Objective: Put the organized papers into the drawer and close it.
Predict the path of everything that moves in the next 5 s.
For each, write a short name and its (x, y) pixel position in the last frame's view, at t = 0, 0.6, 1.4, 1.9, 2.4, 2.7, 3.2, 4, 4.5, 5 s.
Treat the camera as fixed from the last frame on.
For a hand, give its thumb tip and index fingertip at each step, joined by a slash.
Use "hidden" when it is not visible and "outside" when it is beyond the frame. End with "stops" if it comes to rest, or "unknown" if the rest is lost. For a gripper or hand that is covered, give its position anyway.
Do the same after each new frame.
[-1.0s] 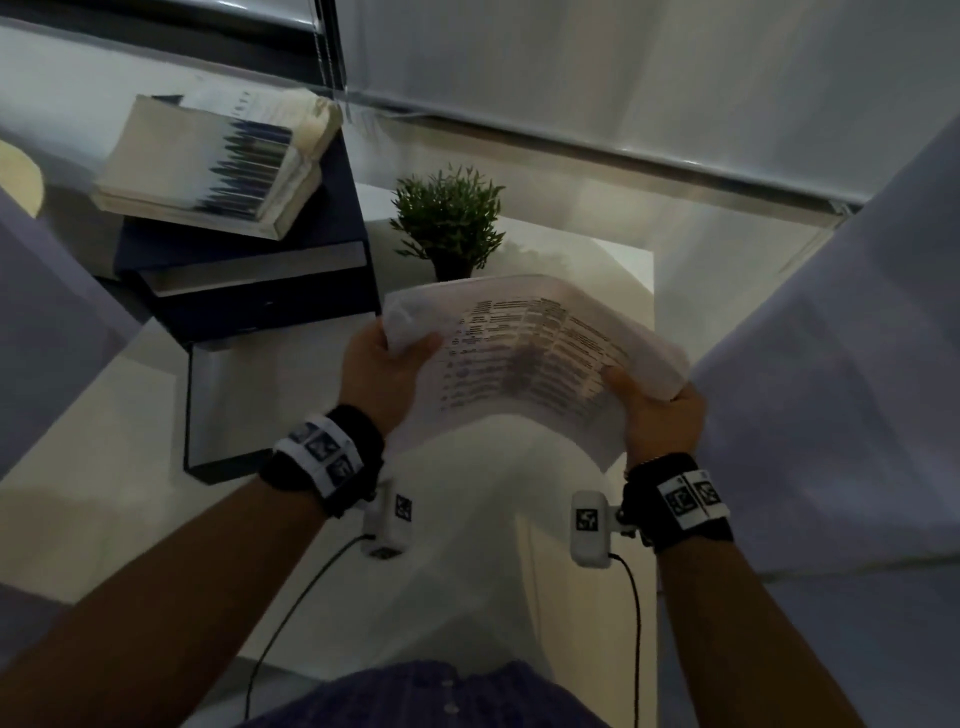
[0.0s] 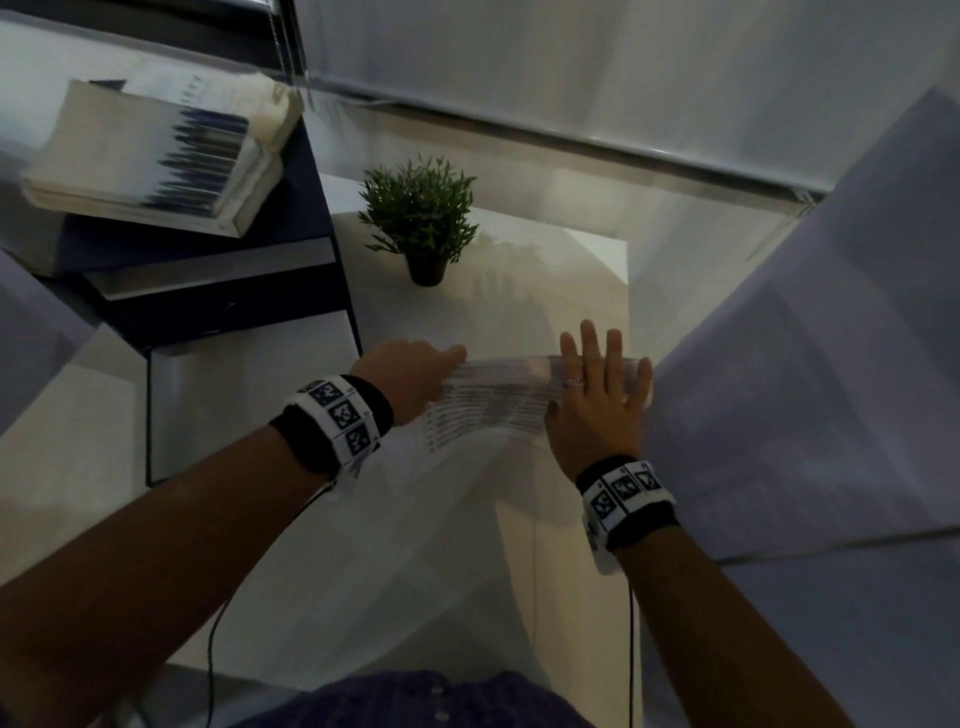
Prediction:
stack of printed papers: (502, 398) (488, 385) (466, 424) (476, 383) (481, 406) (486, 406) (486, 402) (525, 335) (500, 371) (496, 366)
left hand: (442, 383)/(452, 360) (440, 371)/(446, 352) (420, 391)/(437, 371) (425, 372)/(432, 343) (434, 400)/(433, 370) (442, 407)/(437, 370) (460, 395)/(452, 366) (433, 368)/(428, 347) (439, 347)/(422, 324) (433, 277)/(424, 282)
right hand: (555, 406)/(567, 341) (554, 366)/(539, 341) (520, 414)/(526, 339) (532, 363)/(531, 348) (533, 394)/(527, 332) (539, 409)/(553, 338) (543, 407)/(546, 334) (571, 354)/(590, 325) (552, 370)/(572, 347) (560, 344)/(614, 305)

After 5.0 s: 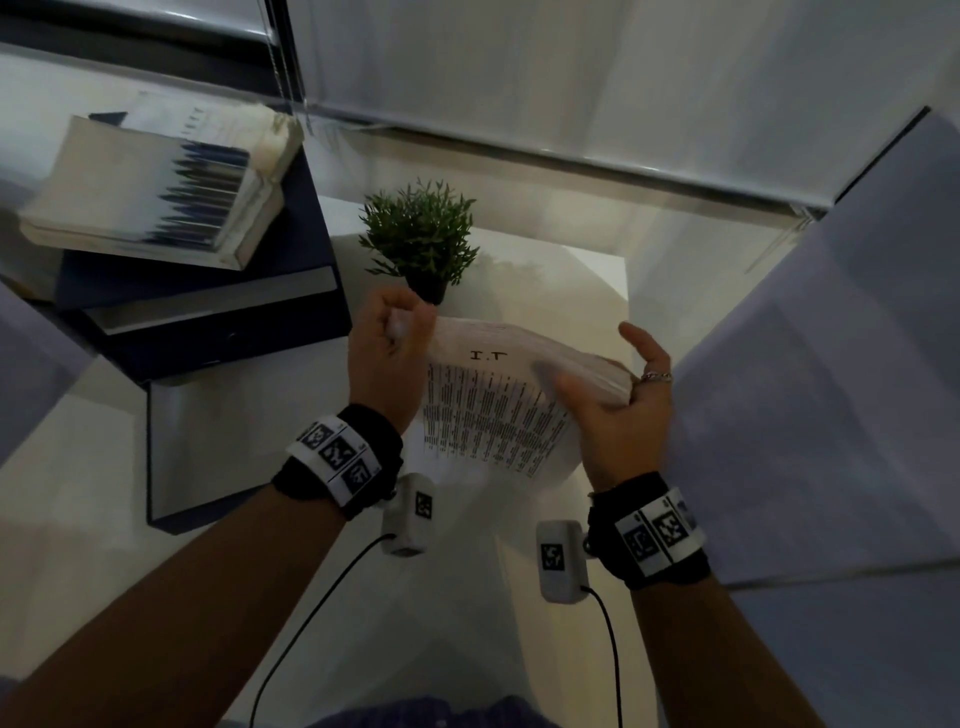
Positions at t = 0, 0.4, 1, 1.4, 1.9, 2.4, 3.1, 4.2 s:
stack of printed papers: (498, 396) (504, 404) (485, 496) (481, 501) (499, 485) (369, 496) (275, 432) (267, 391)
left hand: (433, 309)/(424, 314) (456, 389)/(450, 364) (460, 460)/(439, 464) (427, 454)/(416, 456) (433, 435)/(433, 449) (274, 469)/(286, 462) (210, 396)/(201, 416) (219, 455)/(234, 392)
right hand: (562, 373)/(616, 333) (545, 416)/(561, 396) (523, 483)/(552, 474) (544, 485)/(555, 481) (574, 466)/(580, 460) (442, 436)/(443, 430) (364, 438)/(357, 463) (334, 444)/(330, 395)

